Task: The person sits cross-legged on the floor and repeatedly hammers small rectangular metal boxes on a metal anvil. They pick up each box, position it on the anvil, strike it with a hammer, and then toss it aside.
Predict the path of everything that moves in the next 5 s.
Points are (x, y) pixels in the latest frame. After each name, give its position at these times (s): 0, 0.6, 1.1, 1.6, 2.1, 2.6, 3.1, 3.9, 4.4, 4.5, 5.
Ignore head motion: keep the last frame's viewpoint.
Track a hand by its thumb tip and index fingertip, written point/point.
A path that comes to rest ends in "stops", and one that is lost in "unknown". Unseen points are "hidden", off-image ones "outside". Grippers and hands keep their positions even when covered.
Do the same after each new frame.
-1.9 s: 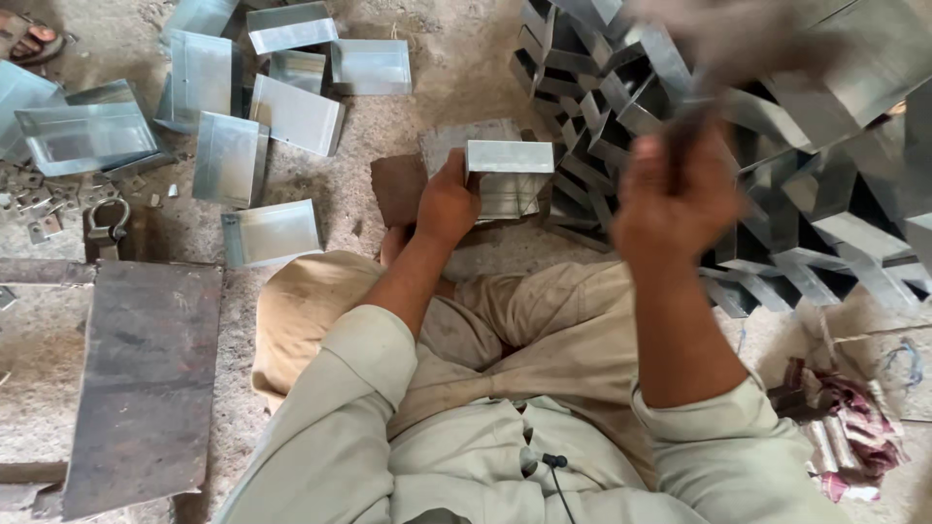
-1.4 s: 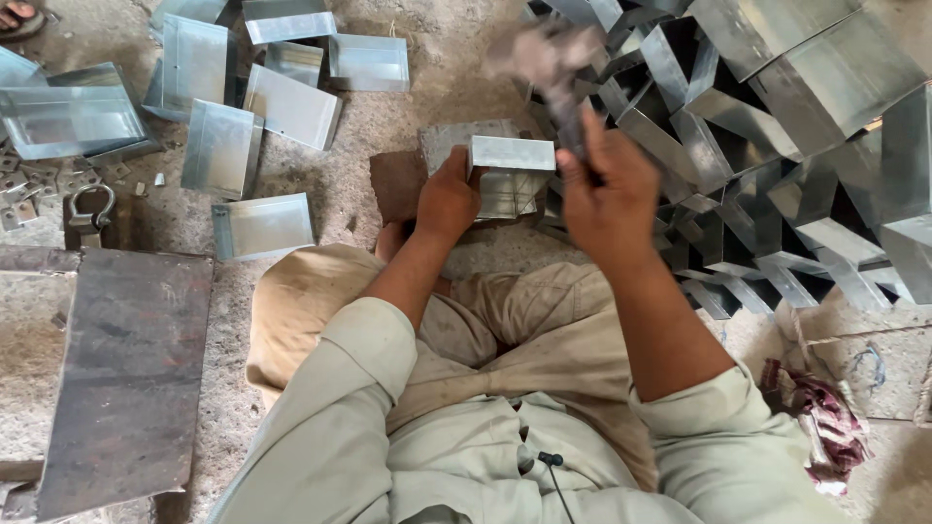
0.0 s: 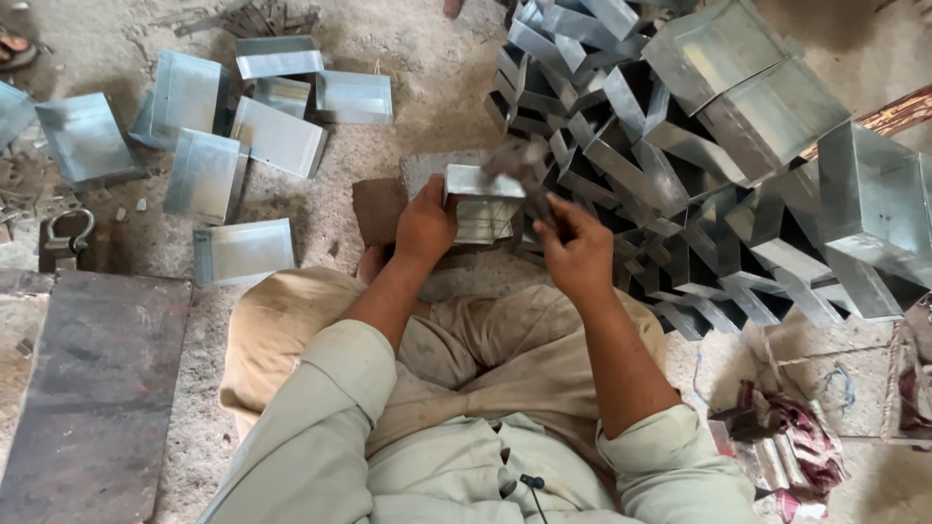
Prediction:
ball-peen hammer: (533, 189) (616, 188) (524, 210) (507, 221) (519, 218) (510, 222) (703, 226) (513, 229) (524, 231) stops
small rectangular metal box: (484, 201) (435, 211) (426, 213) (415, 207) (420, 214) (421, 210) (403, 244) (434, 209) (425, 221) (413, 226) (365, 228)
left hand: (457, 192)/(445, 182) (440, 196)/(447, 195) (432, 197)/(442, 195) (428, 205)/(402, 160) (420, 263)/(403, 173) (419, 261)/(403, 175) (418, 225)/(385, 203) (451, 238)/(411, 172) (426, 244)/(444, 187) (404, 234)/(398, 162) (352, 218)/(313, 193)
right hand: (537, 223)/(549, 196) (590, 211)/(606, 192) (518, 232)/(531, 202) (510, 247)/(514, 216) (524, 246)/(532, 222) (514, 244)/(522, 220) (664, 251)/(691, 227) (514, 250)/(516, 229) stops

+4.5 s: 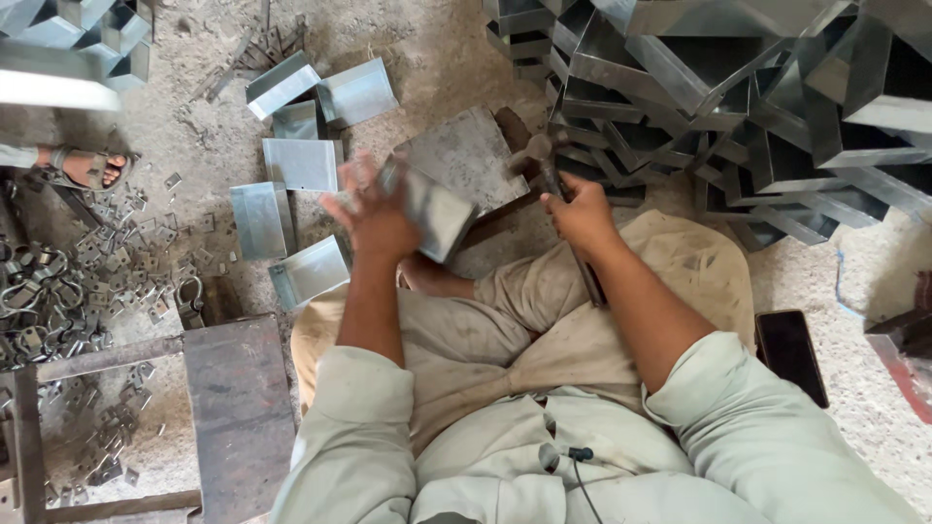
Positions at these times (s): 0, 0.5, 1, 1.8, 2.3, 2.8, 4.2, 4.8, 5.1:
ball-peen hammer: (550, 178) (550, 184) (541, 158) (485, 154) (478, 172) (506, 182) (499, 159) (521, 161) (611, 207)
small rectangular metal box: (428, 210) (404, 216) (412, 190) (424, 194) (422, 193) (424, 195) (442, 189) (431, 212) (425, 217)
left hand: (421, 220)/(395, 152) (387, 213)/(350, 200) (413, 188)/(422, 170) (423, 183)/(435, 173) (423, 182)/(435, 171) (425, 193)/(437, 169) (447, 242)/(425, 156) (433, 239)/(397, 171) (416, 208)/(408, 187)
right hand: (543, 198)/(544, 178) (542, 202)/(540, 179) (549, 188)/(562, 140) (505, 179)/(508, 134) (499, 199)/(501, 151) (522, 206)/(524, 167) (521, 181)/(530, 142) (542, 188)/(568, 141) (586, 203)/(599, 193)

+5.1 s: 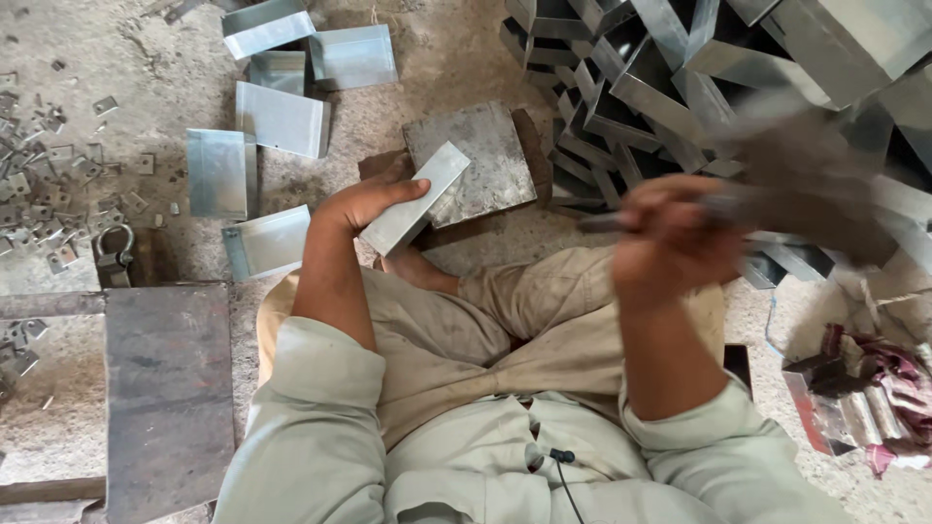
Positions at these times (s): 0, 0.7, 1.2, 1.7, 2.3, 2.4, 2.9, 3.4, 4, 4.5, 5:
ball-peen hammer: (743, 201) (523, 194) (529, 217) (572, 217) (572, 217) (552, 209) (593, 149) (537, 160) (587, 136) (440, 136) (478, 128)
small rectangular metal box: (417, 198) (421, 212) (158, 155) stops
small rectangular metal box: (856, 44) (856, 44) (856, 44) (904, 8) (460, 199) (429, 196) (423, 173) (426, 170) (477, 163) stops
left hand: (423, 186)/(403, 164) (432, 223)/(408, 164) (399, 172)/(383, 146) (419, 171)/(407, 150) (427, 192)/(416, 162) (399, 178)/(396, 149) (419, 168)/(432, 152) (427, 162)/(442, 150) (435, 163)/(433, 136) (453, 153)/(444, 138) (441, 154)/(438, 128)
right hand: (657, 201)/(664, 193) (517, 210)/(528, 183) (533, 196)/(551, 156) (809, 68)/(852, 22) (499, 247)/(498, 212) (515, 232)/(546, 183) (577, 200)/(610, 160) (538, 198)/(551, 156) (587, 182)/(619, 129) (497, 155)/(496, 124) (512, 165)/(526, 114)

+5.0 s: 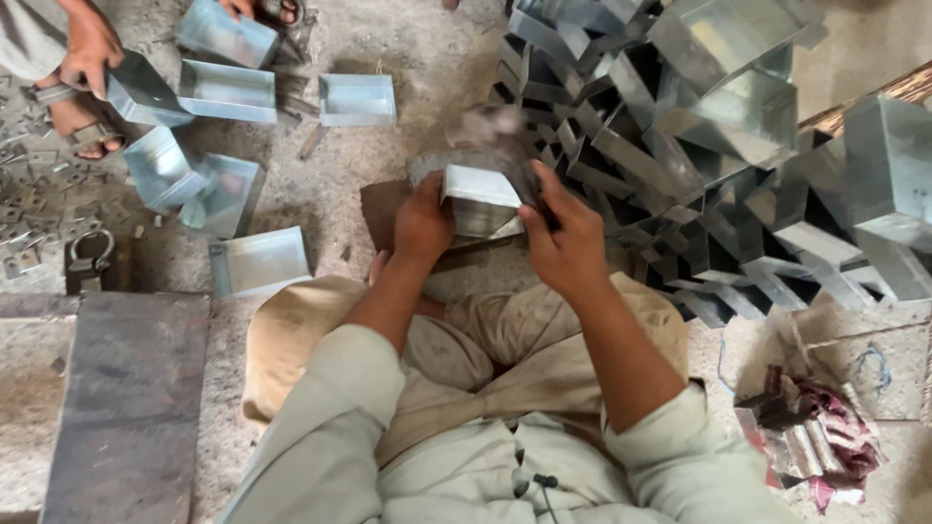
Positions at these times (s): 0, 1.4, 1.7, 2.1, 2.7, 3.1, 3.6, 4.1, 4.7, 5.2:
ball-peen hammer: (517, 167) (534, 233) (547, 221) (571, 221) (534, 226) (541, 237) (541, 241) (687, 199) (548, 220) (542, 229)
small rectangular metal box: (482, 201) (436, 215) (436, 218) (430, 232) (412, 240) (441, 229) (414, 257) (434, 216) stops
left hand: (446, 196)/(447, 172) (444, 241)/(416, 177) (431, 267)/(421, 182) (436, 260)/(404, 185) (426, 236)/(385, 194) (447, 217)/(408, 180) (404, 224)/(391, 218) (439, 216)/(455, 200) stops
right hand: (523, 207)/(538, 165) (519, 251)/(527, 223) (528, 245)/(541, 217) (548, 247)/(569, 216) (521, 250)/(529, 224) (524, 245)/(526, 227) (522, 248)/(524, 230) (633, 228)/(657, 203) (533, 236)/(549, 202) (530, 244)/(541, 218)

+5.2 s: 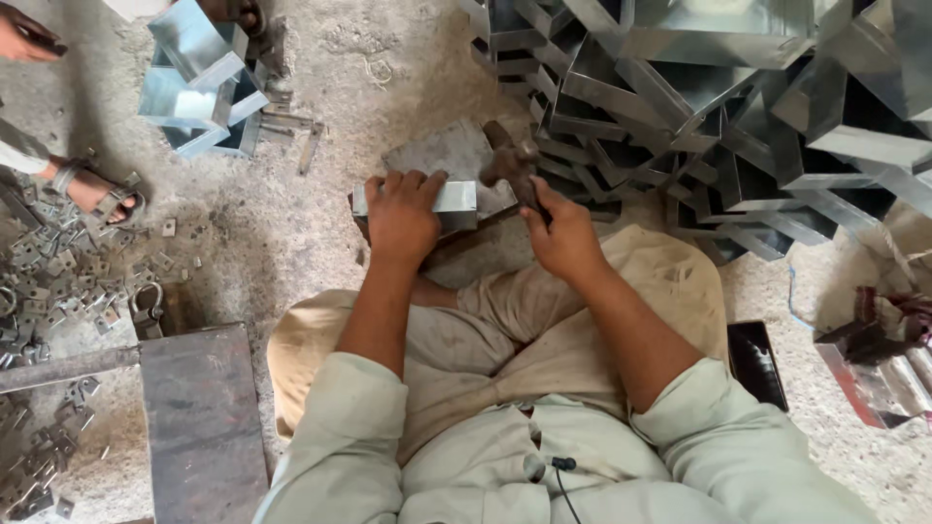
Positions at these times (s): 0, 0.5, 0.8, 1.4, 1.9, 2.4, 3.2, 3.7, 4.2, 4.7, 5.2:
ball-peen hammer: (524, 189) (527, 201) (520, 194) (571, 185) (494, 188) (500, 198) (523, 223) (522, 207) (681, 108) (564, 153) (522, 183)
small rectangular metal box: (422, 202) (422, 204) (426, 202) (414, 229) (399, 228) (142, 85) (142, 85) (142, 85) (142, 85) (142, 85) hidden
small rectangular metal box: hidden hidden hidden hidden hidden hidden outside (446, 201) (432, 197) stops
left hand: (426, 202)/(442, 173) (442, 203)/(394, 160) (443, 255)/(406, 169) (425, 233)/(392, 175) (412, 217)/(392, 187) (340, 181)/(288, 154) (395, 162)/(408, 161) (408, 193)/(410, 172) (437, 187)/(447, 173) (435, 189)/(446, 175) (432, 197)/(444, 176)
right hand: (523, 205)/(531, 173) (527, 216)/(529, 209) (523, 218)/(527, 186) (553, 207)/(568, 187) (488, 208)/(494, 168) (501, 216)/(508, 185) (644, 58)/(627, 24) (524, 243)/(530, 216) (635, 167)/(693, 105) (553, 193)/(570, 149) (533, 219)/(537, 180)

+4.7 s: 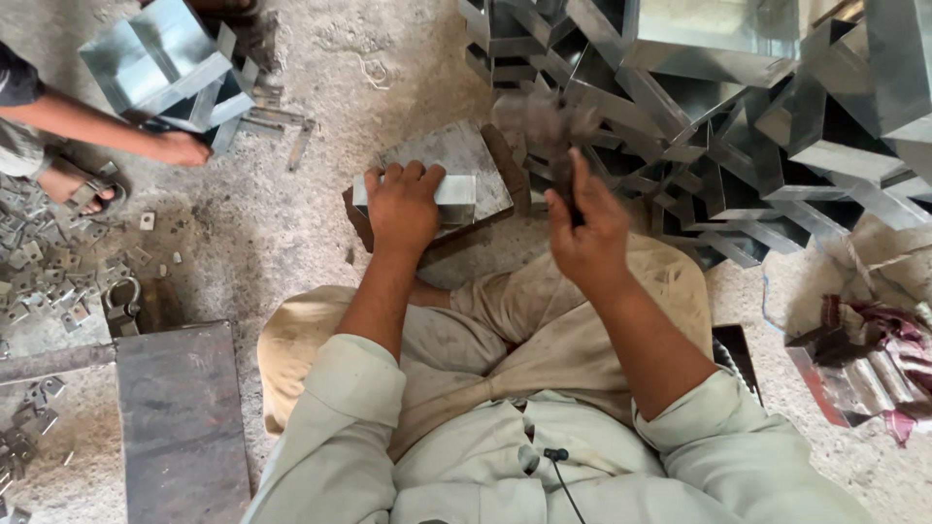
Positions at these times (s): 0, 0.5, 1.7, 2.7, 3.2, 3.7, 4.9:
ball-peen hammer: (559, 157) (514, 186) (751, 165) (520, 194) (534, 200) (534, 203) (531, 177)
small rectangular metal box: (421, 196) (418, 198) (414, 216) (417, 218) (424, 198) (424, 211) (425, 196)
left hand: (425, 189)/(437, 175) (422, 196)/(435, 176) (418, 203)/(415, 214) (431, 224)/(383, 166) (449, 199)/(392, 165) (391, 198)/(385, 190) (417, 196)/(426, 177)
right hand: (547, 196)/(565, 154) (523, 221)/(528, 184) (680, 198)/(720, 158) (529, 227)/(534, 195) (531, 226)/(530, 196) (534, 229)/(536, 196) (537, 214)/(544, 176)

